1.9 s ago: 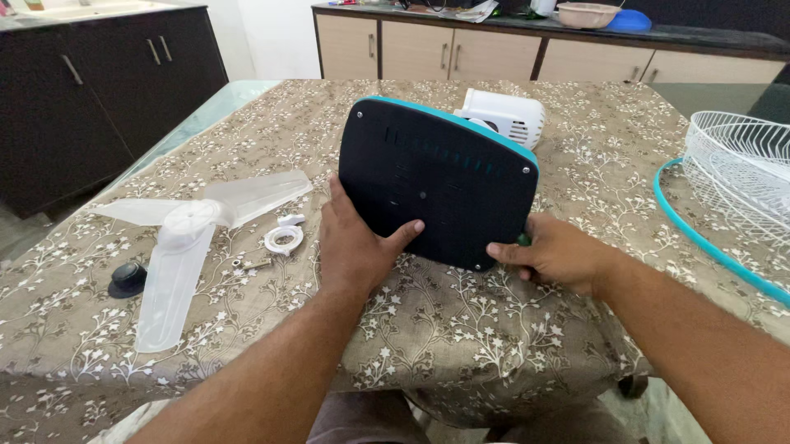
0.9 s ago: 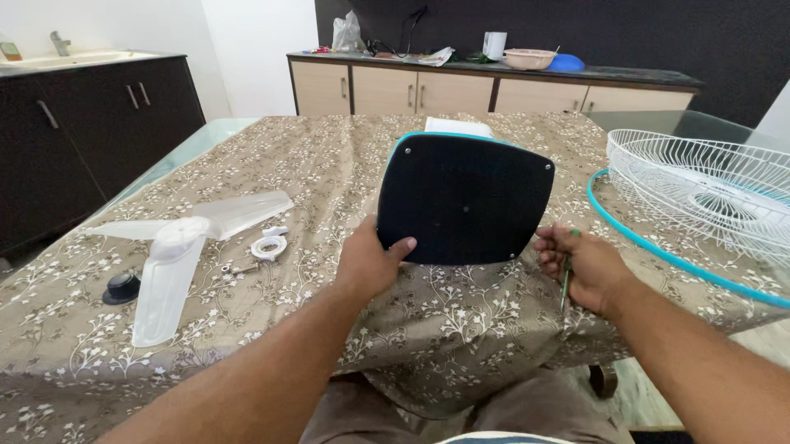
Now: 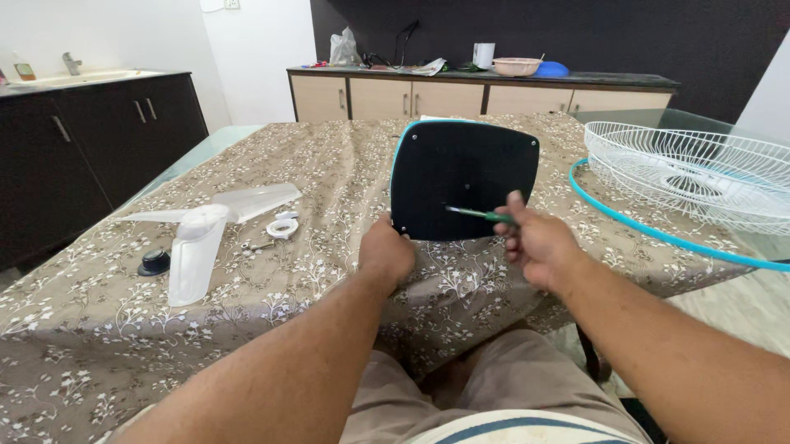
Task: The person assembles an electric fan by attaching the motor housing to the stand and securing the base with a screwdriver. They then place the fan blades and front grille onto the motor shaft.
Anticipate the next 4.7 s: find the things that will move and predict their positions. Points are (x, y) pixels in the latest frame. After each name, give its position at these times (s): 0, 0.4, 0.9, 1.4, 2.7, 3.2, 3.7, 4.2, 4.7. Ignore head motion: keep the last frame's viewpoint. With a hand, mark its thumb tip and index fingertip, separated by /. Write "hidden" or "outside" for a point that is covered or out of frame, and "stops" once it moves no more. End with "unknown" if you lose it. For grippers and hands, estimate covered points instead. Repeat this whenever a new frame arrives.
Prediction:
green-handled screwdriver: (484, 215) (437, 240) (425, 257) (422, 263) (425, 246) (423, 243) (425, 242) (431, 258) (424, 261)
left hand: (405, 235)/(399, 224) (408, 234)/(402, 221) (407, 233)/(396, 223) (404, 238)/(404, 234) (406, 232)/(398, 228) (410, 235)/(401, 233) (415, 230)/(417, 239) stops
right hand: (514, 199)/(499, 217) (453, 243)/(447, 253) (426, 249)/(412, 266) (424, 255)/(413, 269) (425, 239)/(419, 249) (420, 253)/(428, 257) (416, 253)/(424, 257) (436, 247)/(418, 250) (422, 253)/(423, 250)

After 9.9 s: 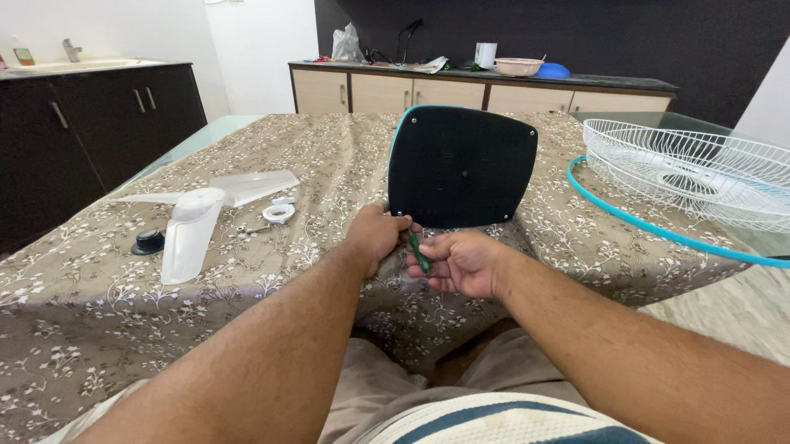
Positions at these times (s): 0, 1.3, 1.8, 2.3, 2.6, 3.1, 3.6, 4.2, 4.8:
green-handled screwdriver: (415, 247) (430, 230) (433, 228) (423, 228) (419, 225) (428, 230) (430, 247) (424, 226) (427, 225)
right hand: (424, 244)/(415, 246) (439, 226)/(439, 234) (429, 230)/(434, 228) (428, 230)/(443, 253) (427, 224)/(447, 241) (428, 232)/(439, 233) (432, 234)/(419, 252) (426, 231)/(429, 243) (436, 229)/(431, 229)

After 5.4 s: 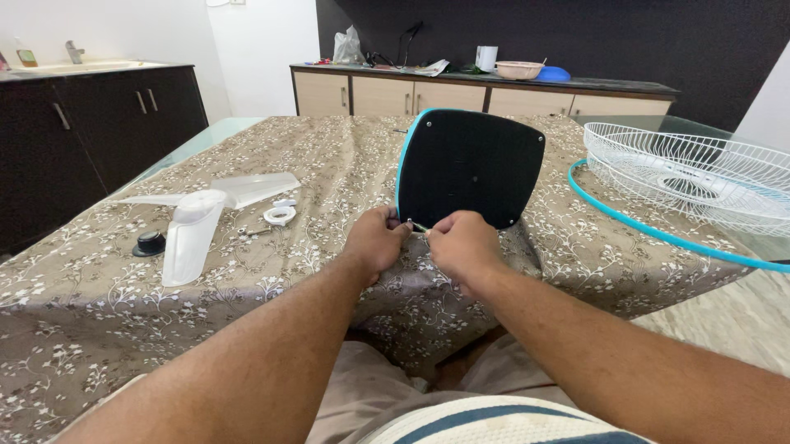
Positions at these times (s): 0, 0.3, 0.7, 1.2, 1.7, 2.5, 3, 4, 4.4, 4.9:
green-handled screwdriver: (425, 229) (426, 230) (426, 233) (425, 231) (424, 231) (430, 258) (428, 257) (431, 238) (427, 228) (435, 234)
right hand: (431, 235)/(436, 236) (430, 231)/(439, 235) (423, 246)/(430, 240) (428, 238)/(437, 230) (432, 233)/(442, 226) (426, 245)/(416, 254) (423, 242)/(413, 257) (432, 228)/(425, 237) (435, 225)/(434, 240) (439, 243)/(442, 230)

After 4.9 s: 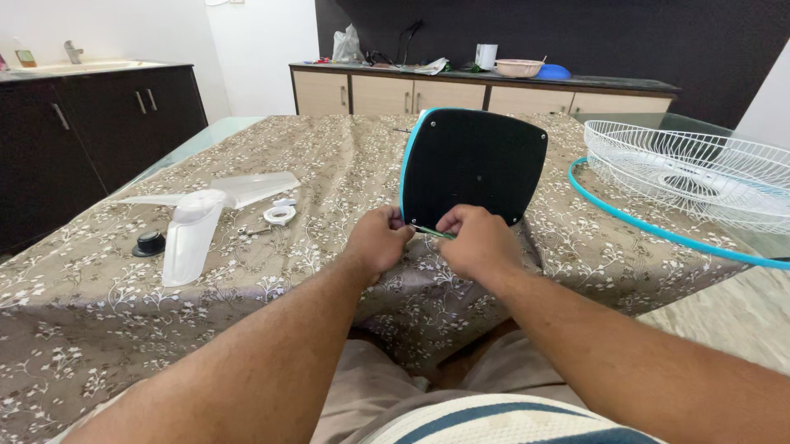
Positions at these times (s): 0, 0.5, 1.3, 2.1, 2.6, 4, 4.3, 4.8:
green-handled screwdriver: (437, 233) (454, 235) (481, 237) stops
left hand: (413, 230)/(412, 227) (408, 233)/(409, 207) (404, 235)/(412, 209) stops
right hand: (441, 242)/(444, 229) (429, 233)/(433, 228) (407, 223)/(417, 228) (411, 223)/(421, 231) (408, 225)/(420, 224) stops

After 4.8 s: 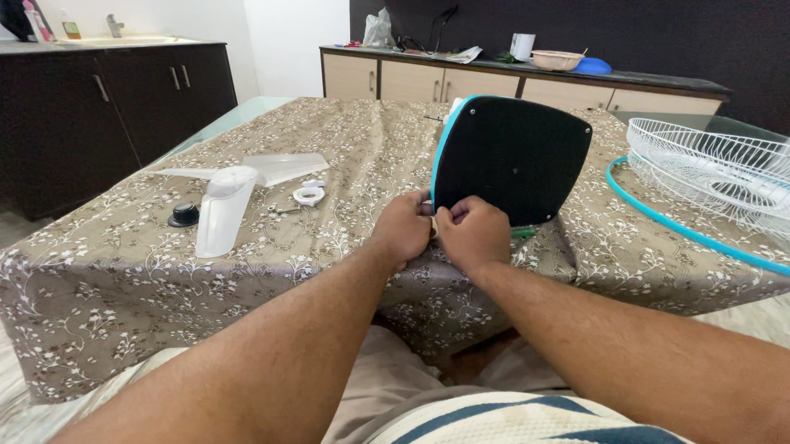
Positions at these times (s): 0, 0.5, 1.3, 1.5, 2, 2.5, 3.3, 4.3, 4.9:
green-handled screwdriver: (515, 233) (515, 233) (515, 233) (515, 233) (515, 233) (494, 240) (463, 251) (461, 224) (465, 221)
right hand: (441, 212)/(452, 215) (443, 215)/(447, 212) (444, 216)/(450, 210) (442, 213)/(452, 218) (444, 215)/(448, 210) (513, 243)/(496, 230) (468, 242)/(457, 247) (467, 230)/(467, 231) (467, 228)/(474, 226)

